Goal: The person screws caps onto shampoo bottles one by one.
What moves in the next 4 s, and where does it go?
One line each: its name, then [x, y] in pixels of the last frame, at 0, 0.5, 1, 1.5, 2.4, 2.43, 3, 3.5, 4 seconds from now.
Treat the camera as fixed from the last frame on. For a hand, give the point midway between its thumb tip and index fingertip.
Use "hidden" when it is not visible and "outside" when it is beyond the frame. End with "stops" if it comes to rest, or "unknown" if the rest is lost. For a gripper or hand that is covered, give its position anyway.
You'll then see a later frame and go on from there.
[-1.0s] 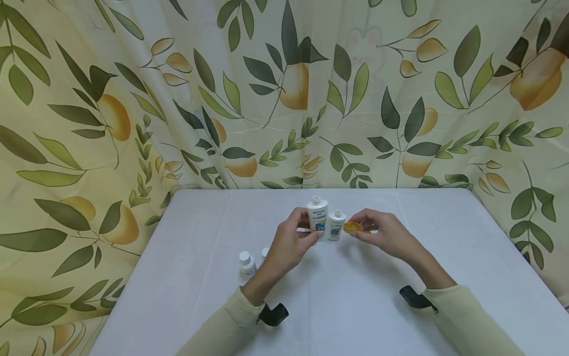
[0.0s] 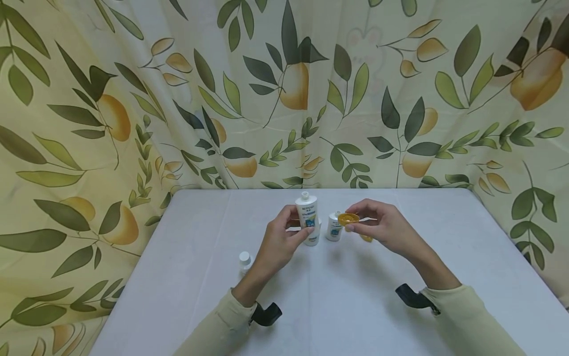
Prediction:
white shampoo bottle: [308, 212] [308, 213] [308, 213] [308, 214] [314, 219] [314, 219] [316, 220] stops
orange oval cap: [349, 219] [347, 214] [347, 209] [345, 204] [338, 200] [338, 200] [333, 194] [325, 197] [323, 200]
left hand: [319, 219] [320, 220] [320, 221] [320, 221] [325, 226] stops
right hand: [357, 221] [355, 215] [355, 209] [353, 204] [347, 201] [347, 201] [341, 197] [337, 197] [333, 200]

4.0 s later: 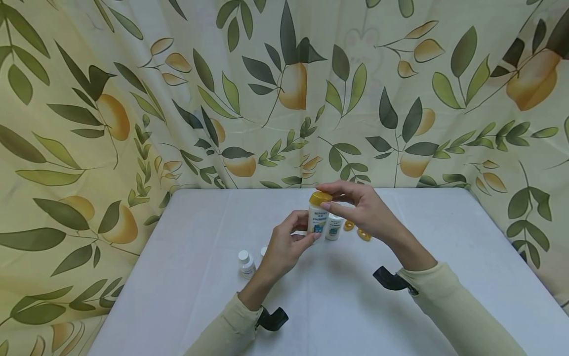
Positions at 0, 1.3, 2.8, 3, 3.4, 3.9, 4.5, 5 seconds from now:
white shampoo bottle: [317, 219] [314, 220] [314, 222] [314, 220] [319, 225] stops

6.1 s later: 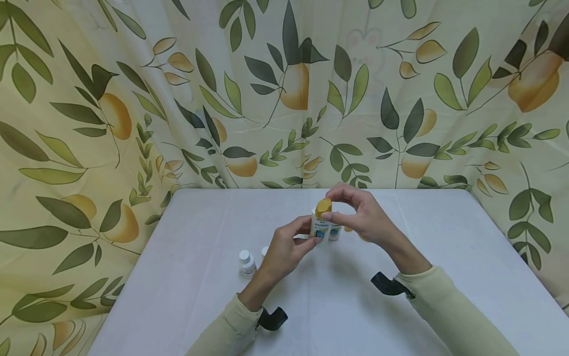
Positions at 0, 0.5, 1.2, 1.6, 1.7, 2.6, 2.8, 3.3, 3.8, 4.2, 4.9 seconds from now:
white shampoo bottle: [320, 226] [319, 225] [318, 224] [318, 224] [318, 224] [317, 225] [317, 225] [315, 228] [312, 232] [309, 238] [300, 247]
orange oval cap: [324, 207] [322, 204] [321, 204] [322, 205] [322, 204] [321, 206] [320, 205] [319, 213] [315, 220] [310, 226] [301, 236]
right hand: [334, 208] [333, 204] [330, 205] [330, 205] [330, 205] [329, 207] [329, 206] [326, 214] [321, 222] [316, 228] [309, 237]

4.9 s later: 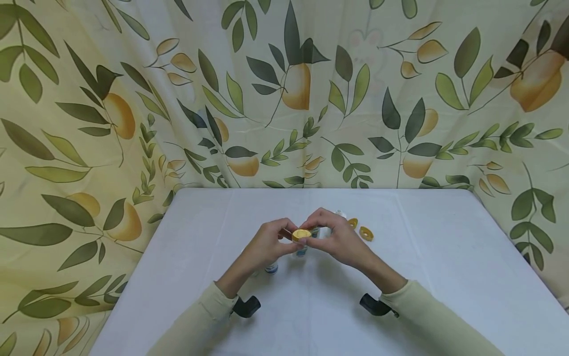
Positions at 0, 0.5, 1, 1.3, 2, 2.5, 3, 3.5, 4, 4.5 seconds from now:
left hand: [312, 241] [310, 247] [310, 249] [309, 250] [319, 236] [324, 221] [329, 218] [326, 223] [325, 225] [325, 216]
right hand: [309, 236] [307, 242] [306, 243] [306, 244] [324, 237] [346, 223] [364, 219] [372, 223] [372, 231] [373, 235]

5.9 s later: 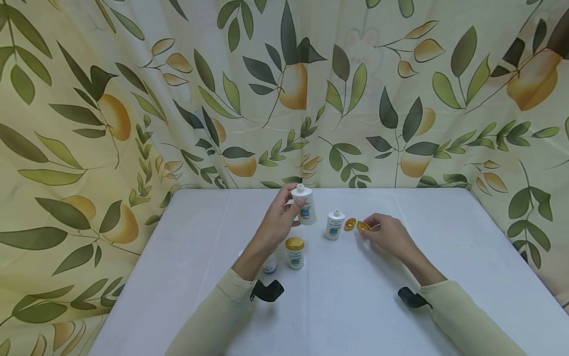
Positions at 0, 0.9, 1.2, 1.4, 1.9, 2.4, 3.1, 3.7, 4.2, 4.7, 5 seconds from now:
white shampoo bottle: [304, 205] [297, 201] [297, 197] [298, 198] [300, 198] [302, 203] [310, 206] [319, 211] stops
orange oval cap: [363, 226] [357, 213] [355, 208] [354, 205] [352, 200] [349, 196] [341, 186] [328, 183] [323, 188] [319, 191] [322, 193]
left hand: [314, 193] [309, 195] [308, 198] [310, 200] [314, 206] [315, 210] [320, 213] [328, 216] stops
right hand: [372, 229] [365, 216] [362, 209] [361, 205] [359, 200] [354, 195] [345, 187] [338, 184] [335, 189] [335, 192] [339, 194]

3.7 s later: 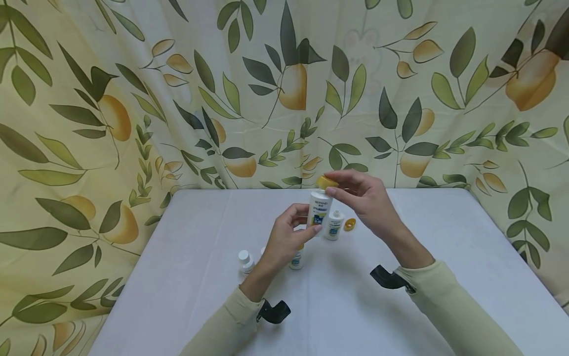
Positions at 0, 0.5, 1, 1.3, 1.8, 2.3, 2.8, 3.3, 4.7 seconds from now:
orange oval cap: [327, 183] [322, 188] [319, 191] [322, 193] [325, 196] [321, 194] [321, 192] [324, 193] [326, 195]
right hand: [337, 184] [334, 189] [335, 192] [338, 194] [335, 197] [337, 196] [337, 194] [335, 193] [341, 194]

